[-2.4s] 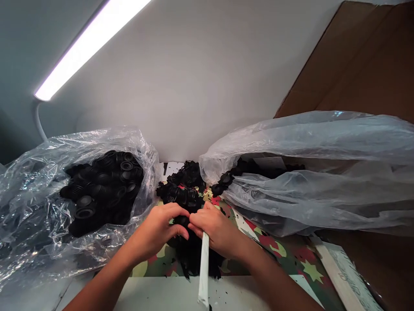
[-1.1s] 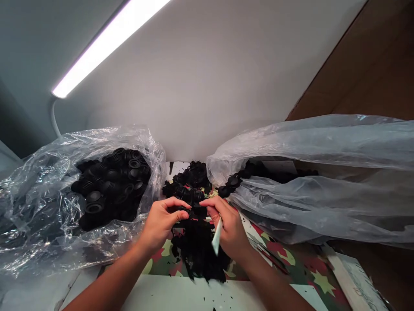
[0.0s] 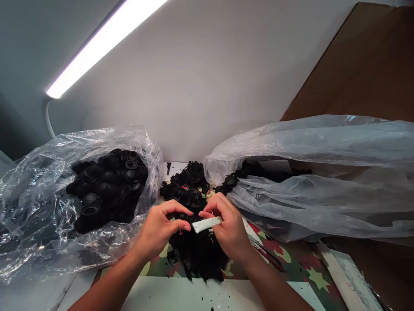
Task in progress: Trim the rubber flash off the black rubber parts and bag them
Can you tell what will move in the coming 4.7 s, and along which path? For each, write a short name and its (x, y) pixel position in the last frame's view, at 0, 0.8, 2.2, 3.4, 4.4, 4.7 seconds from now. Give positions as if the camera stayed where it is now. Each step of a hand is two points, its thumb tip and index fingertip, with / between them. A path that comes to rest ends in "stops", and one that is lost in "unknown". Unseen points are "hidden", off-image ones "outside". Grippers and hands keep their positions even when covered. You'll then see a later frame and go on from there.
white stick-shaped trimming tool: (210, 223) (218, 207) (192, 233) (180, 262) (212, 212) (213, 210)
black ribbed rubber boot: (191, 220) (189, 213) (184, 218) (183, 222) (186, 210) (187, 211)
left hand: (192, 223)/(193, 218) (193, 217)/(190, 206) (184, 225)/(192, 197) (189, 207)/(186, 216) (194, 218)/(188, 204) (195, 220)/(188, 206)
right hand: (205, 208)/(207, 218) (196, 209)/(198, 222) (195, 217)/(192, 224) (188, 220)/(192, 238) (192, 209)/(194, 220) (194, 210)/(195, 219)

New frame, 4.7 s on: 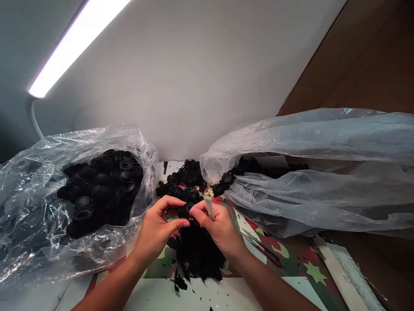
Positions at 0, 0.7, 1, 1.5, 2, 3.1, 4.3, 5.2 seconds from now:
white stick-shaped trimming tool: (210, 210) (215, 209) (240, 212) (226, 244) (219, 251) (218, 241) (228, 211) (226, 212)
black ribbed rubber boot: (184, 212) (185, 210) (178, 204) (182, 209) (180, 208) (176, 203) hidden hidden
left hand: (192, 221)/(185, 206) (184, 213)/(183, 202) (174, 202)/(180, 196) (182, 214)/(180, 201) (181, 215)/(177, 202) (177, 208)/(171, 198) (184, 200)/(187, 187) (187, 206)/(188, 193)
right hand: (190, 211)/(192, 220) (196, 203)/(195, 219) (228, 198)/(204, 214) (197, 218)/(193, 217) (190, 224)/(189, 230) (203, 211)/(198, 217) (207, 196)/(207, 200) (203, 200)/(203, 207)

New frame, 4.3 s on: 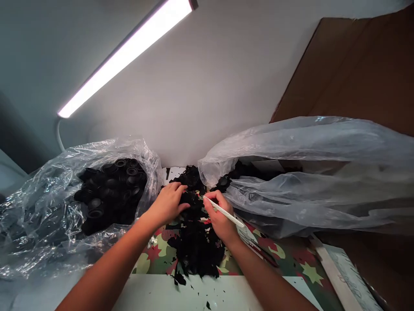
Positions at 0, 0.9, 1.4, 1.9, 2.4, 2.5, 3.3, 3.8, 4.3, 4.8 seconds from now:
white stick-shaped trimming tool: (224, 212) (221, 212) (214, 224) (211, 228) (215, 209) (216, 206) (216, 230) (220, 230) (193, 226) (195, 236)
black ribbed rubber boot: (186, 199) (185, 200) (185, 201) (186, 204) (164, 189) (167, 190) (183, 202) (182, 202) (184, 207) (180, 208)
left hand: (185, 202)/(188, 190) (187, 207)/(188, 195) (189, 207)/(190, 195) (190, 208)/(187, 202) (168, 187)/(161, 186) (168, 187)/(162, 185) (190, 211)/(184, 198) (188, 209)/(186, 197) (187, 214)/(191, 203) (190, 208)/(188, 207)
right hand: (205, 197)/(205, 201) (200, 201)/(201, 207) (197, 208)/(196, 211) (199, 204)/(193, 203) (211, 199)/(207, 203) (210, 199)/(207, 203) (196, 210)/(194, 214) (207, 204)/(197, 201) (185, 206)/(189, 207) (187, 207)/(191, 218)

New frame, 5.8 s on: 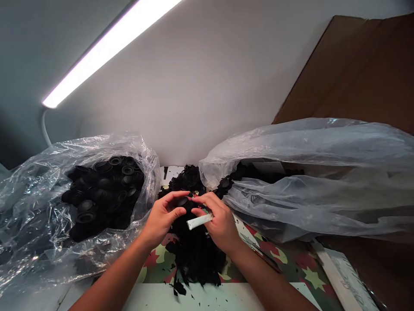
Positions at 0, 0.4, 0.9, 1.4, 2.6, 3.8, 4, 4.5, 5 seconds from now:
white stick-shaped trimming tool: (202, 220) (201, 224) (193, 229) (181, 258) (181, 241) (233, 240) (224, 243) (224, 243) (227, 215)
black ribbed rubber boot: (184, 205) (183, 205) (183, 208) (167, 196) (181, 212) (187, 202) (188, 202) (185, 207) (183, 199)
left hand: (190, 210)/(189, 194) (187, 207)/(188, 198) (186, 209)/(189, 206) (180, 196)/(177, 199) (177, 193)/(176, 197) (186, 202)/(181, 198) (188, 205)/(183, 200) (192, 210)/(188, 205) (181, 199)/(181, 194)
right hand: (193, 206)/(190, 203) (196, 206)/(192, 209) (190, 208)/(193, 214) (186, 218)/(191, 234) (191, 217)/(183, 224) (202, 209)/(202, 208) (196, 214)/(198, 219) (195, 213)/(194, 220) (203, 199)/(204, 206)

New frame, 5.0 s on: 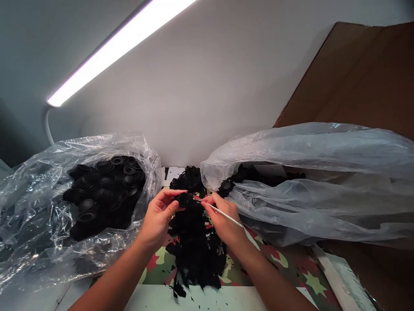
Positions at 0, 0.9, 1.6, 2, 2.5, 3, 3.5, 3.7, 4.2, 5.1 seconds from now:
white stick-shaped trimming tool: (228, 218) (200, 237) (201, 255) (198, 282) (212, 237) (194, 239) (202, 241) (197, 243) (212, 212) (215, 211)
black ribbed rubber boot: (184, 200) (187, 213) (187, 218) (151, 185) (187, 211) (187, 222) (184, 217) (184, 217) (191, 211) (189, 212)
left hand: (183, 201)/(182, 196) (182, 219)/(191, 186) (183, 219)/(197, 220) (168, 191)/(164, 189) (182, 211)/(185, 206) (185, 220)/(195, 218) (181, 217)/(191, 212) (181, 216)/(191, 213) (186, 213)/(188, 203) (194, 218)/(193, 205)
right hand: (204, 200)/(205, 207) (189, 217)/(184, 205) (194, 220)/(196, 232) (191, 229)/(200, 247) (200, 210)/(192, 206) (200, 209)/(195, 217) (195, 215)/(190, 216) (194, 215)/(189, 219) (206, 206)/(204, 213) (195, 208)/(197, 219)

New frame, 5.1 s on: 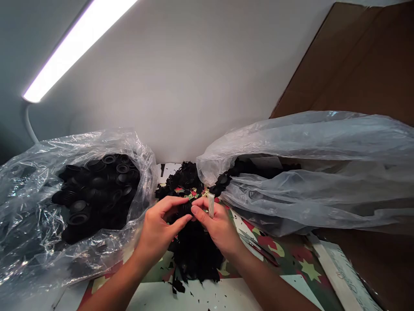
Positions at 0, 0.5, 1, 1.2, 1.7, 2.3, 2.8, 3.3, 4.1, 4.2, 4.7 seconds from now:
white stick-shaped trimming tool: (212, 206) (217, 204) (225, 201) (222, 201) (218, 200) (213, 208) (221, 206) (210, 212) (203, 212) (199, 215) (194, 245)
black ribbed rubber boot: (185, 209) (184, 207) (173, 204) (174, 206) hidden hidden hidden hidden hidden hidden hidden
black ribbed rubber boot: hidden hidden hidden hidden hidden (201, 218) (201, 210) (190, 210) (186, 214) (184, 217) (185, 224)
left hand: (191, 215)/(190, 201) (181, 205)/(183, 199) (172, 198)/(180, 193) (174, 201)/(182, 195) (97, 180)/(101, 173) (197, 222)/(203, 223) (199, 218)/(196, 204) (189, 217)/(191, 195) (186, 216)/(187, 214) (185, 217)/(187, 217) (193, 223)/(192, 227)
right hand: (191, 205)/(194, 216) (198, 200)/(196, 211) (207, 195)/(205, 206) (203, 199)/(204, 206) (203, 201)/(200, 207) (209, 212)/(205, 212) (214, 211)/(205, 213) (198, 209)/(193, 200) (194, 216)/(193, 214) (193, 221)/(193, 217) (188, 222)/(198, 240)

